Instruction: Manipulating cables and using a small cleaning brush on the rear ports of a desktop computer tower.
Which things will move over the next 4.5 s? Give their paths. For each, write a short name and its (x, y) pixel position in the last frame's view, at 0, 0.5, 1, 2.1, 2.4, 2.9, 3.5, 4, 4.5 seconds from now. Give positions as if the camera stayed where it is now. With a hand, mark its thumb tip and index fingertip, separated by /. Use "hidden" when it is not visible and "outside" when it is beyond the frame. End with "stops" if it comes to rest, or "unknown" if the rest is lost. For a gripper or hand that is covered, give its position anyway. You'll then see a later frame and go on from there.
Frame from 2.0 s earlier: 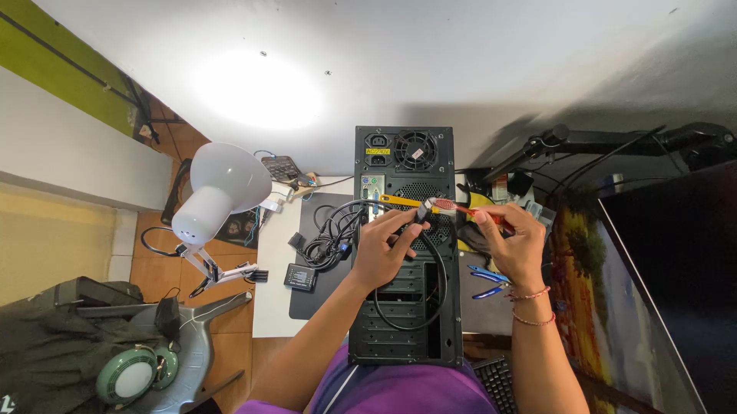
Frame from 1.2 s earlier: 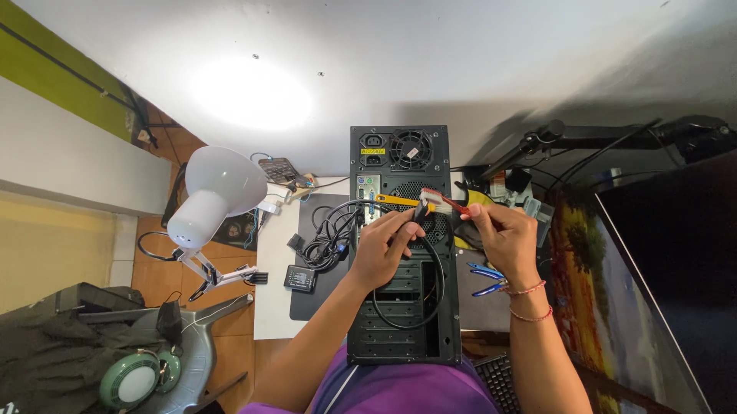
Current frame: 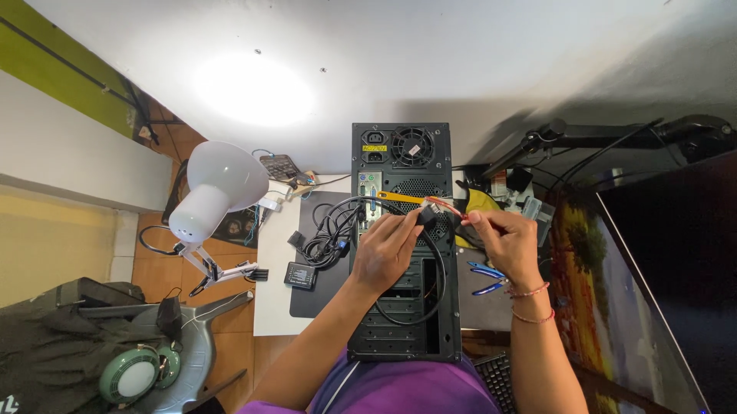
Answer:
red toothbrush: (461, 215) (456, 214) (458, 219) (446, 222) (454, 217) (450, 219) (451, 222) (454, 220) (460, 216)
left hand: (421, 228)/(416, 210) (419, 225)/(415, 207) (414, 223)/(415, 212) (404, 218)/(422, 223) (405, 219)/(424, 221) (395, 215)/(423, 214) (411, 223)/(415, 206) (412, 224)/(411, 203) (418, 224)/(415, 199)
right hand: (471, 214)/(470, 217) (465, 217)/(459, 222) (460, 222)/(460, 217) (449, 229)/(454, 219) (456, 222)/(461, 214) (454, 224)/(459, 216) (456, 229)/(463, 219) (460, 227)/(469, 217) (471, 218)/(471, 221)

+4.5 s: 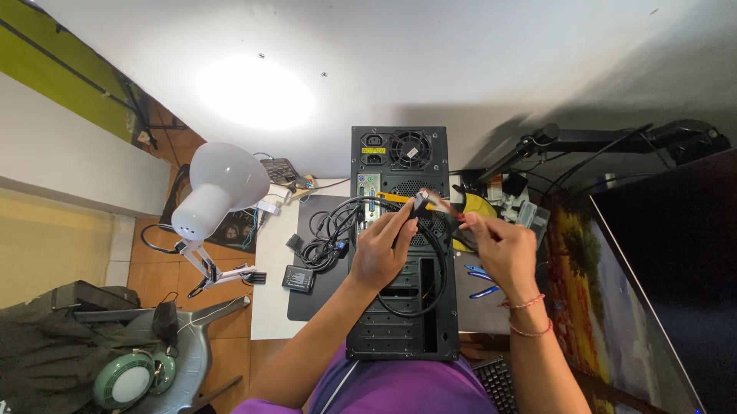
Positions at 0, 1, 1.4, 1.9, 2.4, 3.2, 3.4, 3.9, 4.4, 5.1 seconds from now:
red toothbrush: (457, 215) (470, 224) (442, 233) (440, 230) (433, 236) (439, 235) (429, 241) (441, 233) (450, 222) (450, 224)
black HDMI cable: (446, 265) (445, 262) (443, 272) (440, 268) (437, 267) (448, 261) (450, 262) (457, 259) stops
left hand: (415, 222)/(413, 198) (387, 240)/(411, 208) (393, 239)/(403, 197) (396, 242)/(394, 206) (396, 233)/(402, 206) (400, 234)/(400, 202) (401, 236)/(400, 201) (408, 237)/(405, 202) (406, 239)/(402, 204) (404, 231)/(399, 199)
right hand: (468, 217)/(468, 220) (482, 236)/(479, 228) (456, 241)/(451, 228) (453, 241)/(451, 226) (445, 246)/(443, 232) (451, 246)/(450, 233) (444, 251)/(442, 238) (455, 241)/(452, 230) (463, 231)/(462, 219) (468, 232)/(465, 217)

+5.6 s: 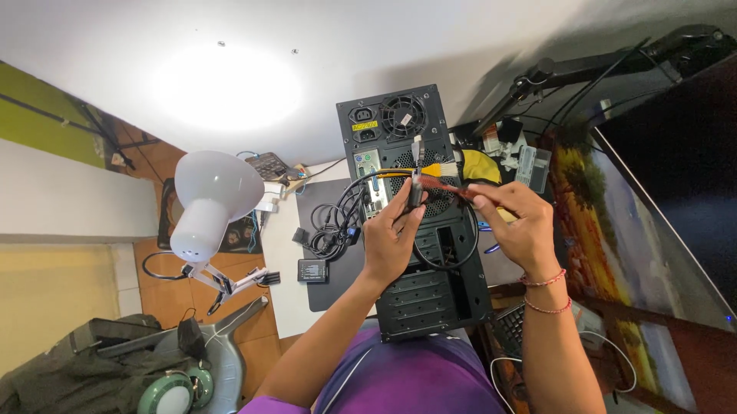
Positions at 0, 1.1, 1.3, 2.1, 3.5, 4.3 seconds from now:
red toothbrush: (461, 192) (457, 202) (455, 203) (465, 189) (466, 204) (464, 212)
left hand: (420, 210)/(408, 178) (421, 210)/(410, 179) (421, 210)/(411, 178) (424, 211)/(415, 177) (429, 216)/(419, 189) (428, 223)/(420, 195)
right hand: (478, 199)/(476, 185) (473, 208)/(470, 195) (474, 212)/(471, 198) (479, 193)/(473, 184) (482, 205)/(475, 192) (480, 214)/(473, 202)

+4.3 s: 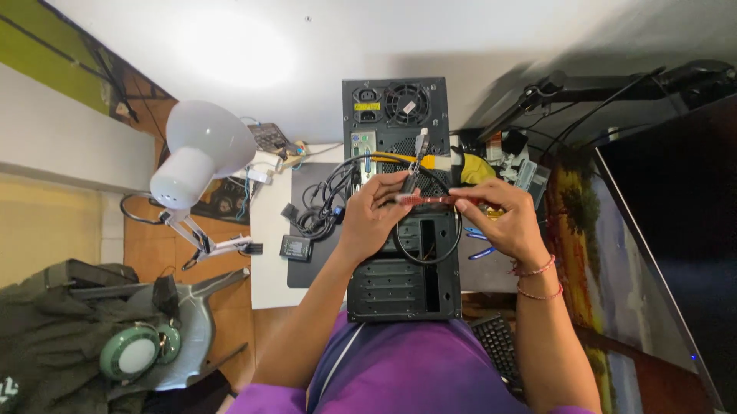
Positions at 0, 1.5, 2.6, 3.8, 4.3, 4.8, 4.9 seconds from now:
red toothbrush: (444, 200) (452, 189) (460, 178) (470, 196) stops
black HDMI cable: (459, 222) (481, 210) (466, 204) (472, 213) (475, 211) (482, 200) (482, 202)
left hand: (408, 205)/(406, 177) (409, 189)/(410, 171) (415, 194)/(420, 175) (436, 215)/(421, 196) (430, 209)/(421, 193) (428, 201)/(417, 172) (431, 204)/(418, 175)
right hand: (459, 204)/(455, 191) (468, 195)/(464, 180) (477, 185)/(479, 175) (487, 200)/(492, 185) (483, 200)/(485, 189) (483, 200)/(481, 198) (482, 197)/(477, 197)

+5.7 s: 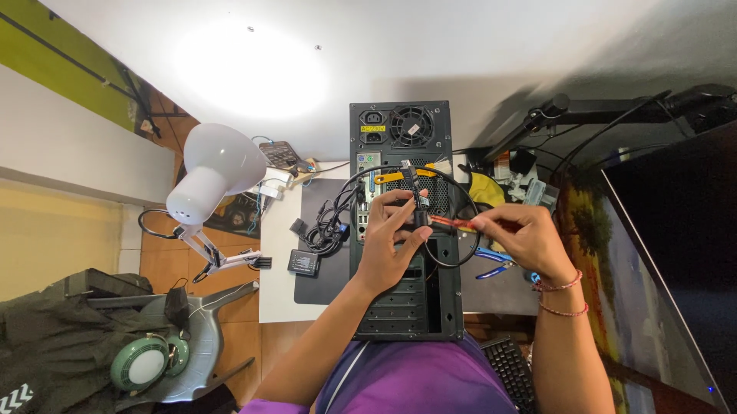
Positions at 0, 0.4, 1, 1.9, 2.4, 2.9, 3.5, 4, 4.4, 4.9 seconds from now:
red toothbrush: (468, 224) (467, 215) (469, 214) (467, 233) (470, 217) (478, 201) (469, 227) (474, 216) (468, 225) (466, 217)
right hand: (477, 224)/(477, 220) (483, 215)/(482, 214) (482, 214)/(480, 217) (479, 230)/(477, 232) (487, 216)/(483, 218) (494, 207)/(488, 199) (480, 232)/(475, 215) (486, 223)/(483, 210) (480, 231)/(476, 216) (479, 223)/(475, 209)

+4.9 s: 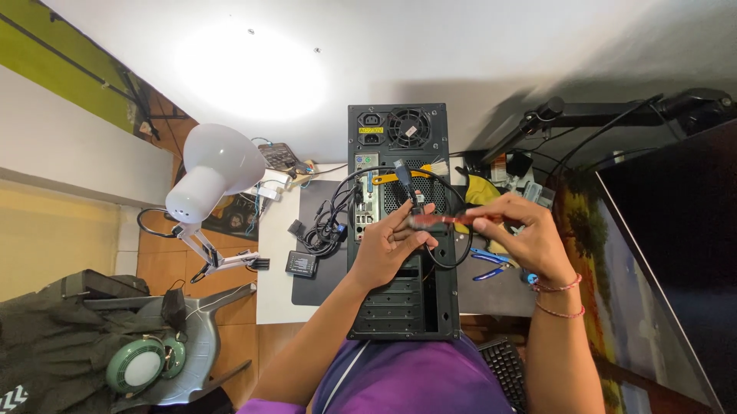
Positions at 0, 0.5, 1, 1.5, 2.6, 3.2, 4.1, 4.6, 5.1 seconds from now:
red toothbrush: (463, 219) (467, 222) (461, 230) (457, 214) (459, 215) (449, 150) (407, 143) stops
small yellow paintbrush: (412, 174) (412, 174) (412, 174) (412, 174) (412, 174) (412, 174) (414, 175) (465, 144) (457, 206)
left hand: (421, 235)/(412, 195) (425, 232)/(415, 190) (423, 233)/(413, 195) (425, 231)/(414, 206) (426, 228)/(412, 206) (420, 223)/(413, 201) (421, 228)/(413, 201) (423, 232)/(410, 211) (430, 236)/(417, 215)
right hand: (475, 225)/(471, 211) (476, 223)/(475, 223) (473, 226)/(471, 227) (479, 222)/(478, 204) (475, 222)/(468, 207) (463, 159)/(457, 146) (426, 177)/(421, 170) (468, 169)/(472, 148) (437, 213)/(431, 204)

